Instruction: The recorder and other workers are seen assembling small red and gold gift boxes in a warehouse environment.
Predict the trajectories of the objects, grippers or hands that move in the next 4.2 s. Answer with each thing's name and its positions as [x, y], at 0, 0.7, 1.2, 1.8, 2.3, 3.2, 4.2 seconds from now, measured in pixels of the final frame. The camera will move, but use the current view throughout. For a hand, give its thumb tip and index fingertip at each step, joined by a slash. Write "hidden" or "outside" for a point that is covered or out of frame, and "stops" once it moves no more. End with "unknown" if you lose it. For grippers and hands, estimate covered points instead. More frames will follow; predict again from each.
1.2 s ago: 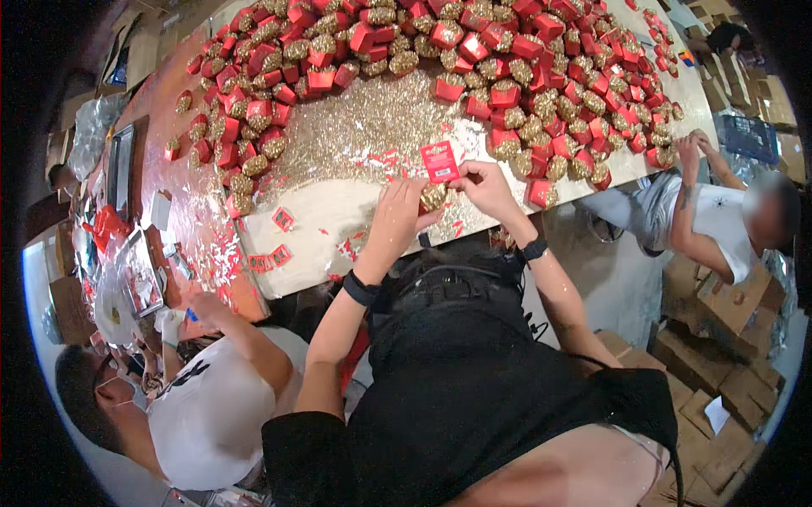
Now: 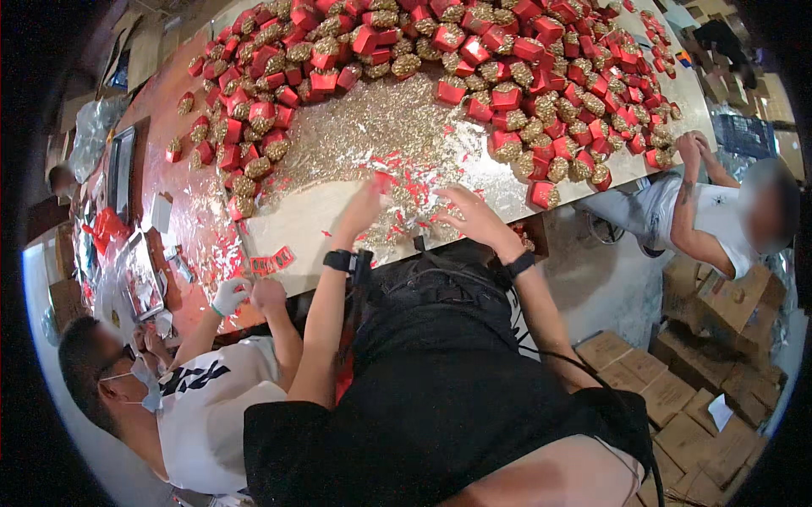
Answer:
red and gold glitter box ornament: hidden hidden hidden [281, 159] [401, 166] [421, 211] hidden
red paper tag: [382, 183] [426, 178] [411, 172] [447, 172] hidden hidden hidden
red paper tag: hidden hidden hidden hidden [274, 258] [274, 258] [344, 192]
left hand: [371, 193]/[377, 188] [424, 188]/[422, 177] [393, 146]/[400, 144] [286, 168]/[268, 158] [415, 180]/[391, 148] [428, 228]/[419, 188] [359, 217]/[357, 194]
right hand: [439, 218]/[437, 198] [433, 198]/[430, 183] [426, 157]/[426, 150] [470, 139]/[469, 129] [441, 157]/[445, 145] [453, 195]/[445, 190] [469, 215]/[469, 210]

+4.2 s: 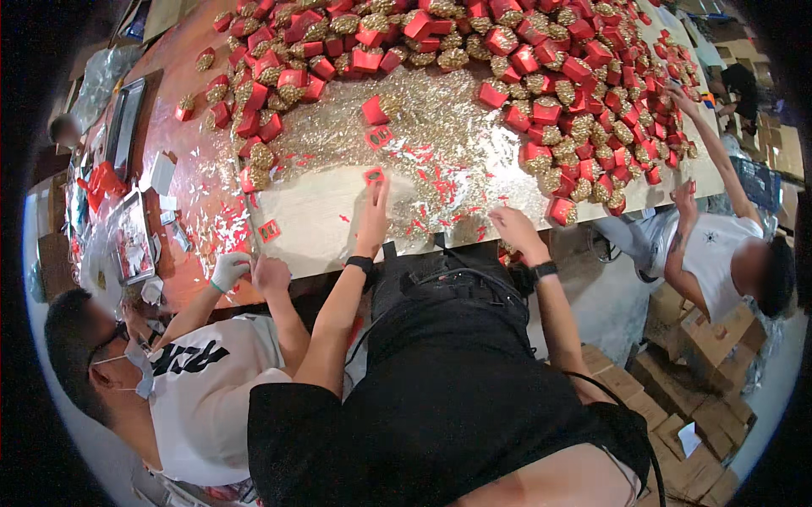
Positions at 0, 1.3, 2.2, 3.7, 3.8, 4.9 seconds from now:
red and gold glitter box ornament: [379, 109] [455, 120] [510, 208] hidden hidden hidden
red and gold glitter box ornament: [562, 212] [562, 212] [562, 212] [568, 211] [570, 211] [370, 234]
left hand: [382, 205]/[385, 180] [455, 143]/[430, 102] [486, 225]/[485, 173] [443, 210]/[438, 180] [446, 213]/[443, 185] [376, 248]/[357, 223]
right hand: [493, 220]/[493, 215] [555, 151]/[551, 140] [517, 196]/[514, 194] [554, 214]/[566, 213] [555, 207]/[567, 208] [393, 181]/[400, 176]

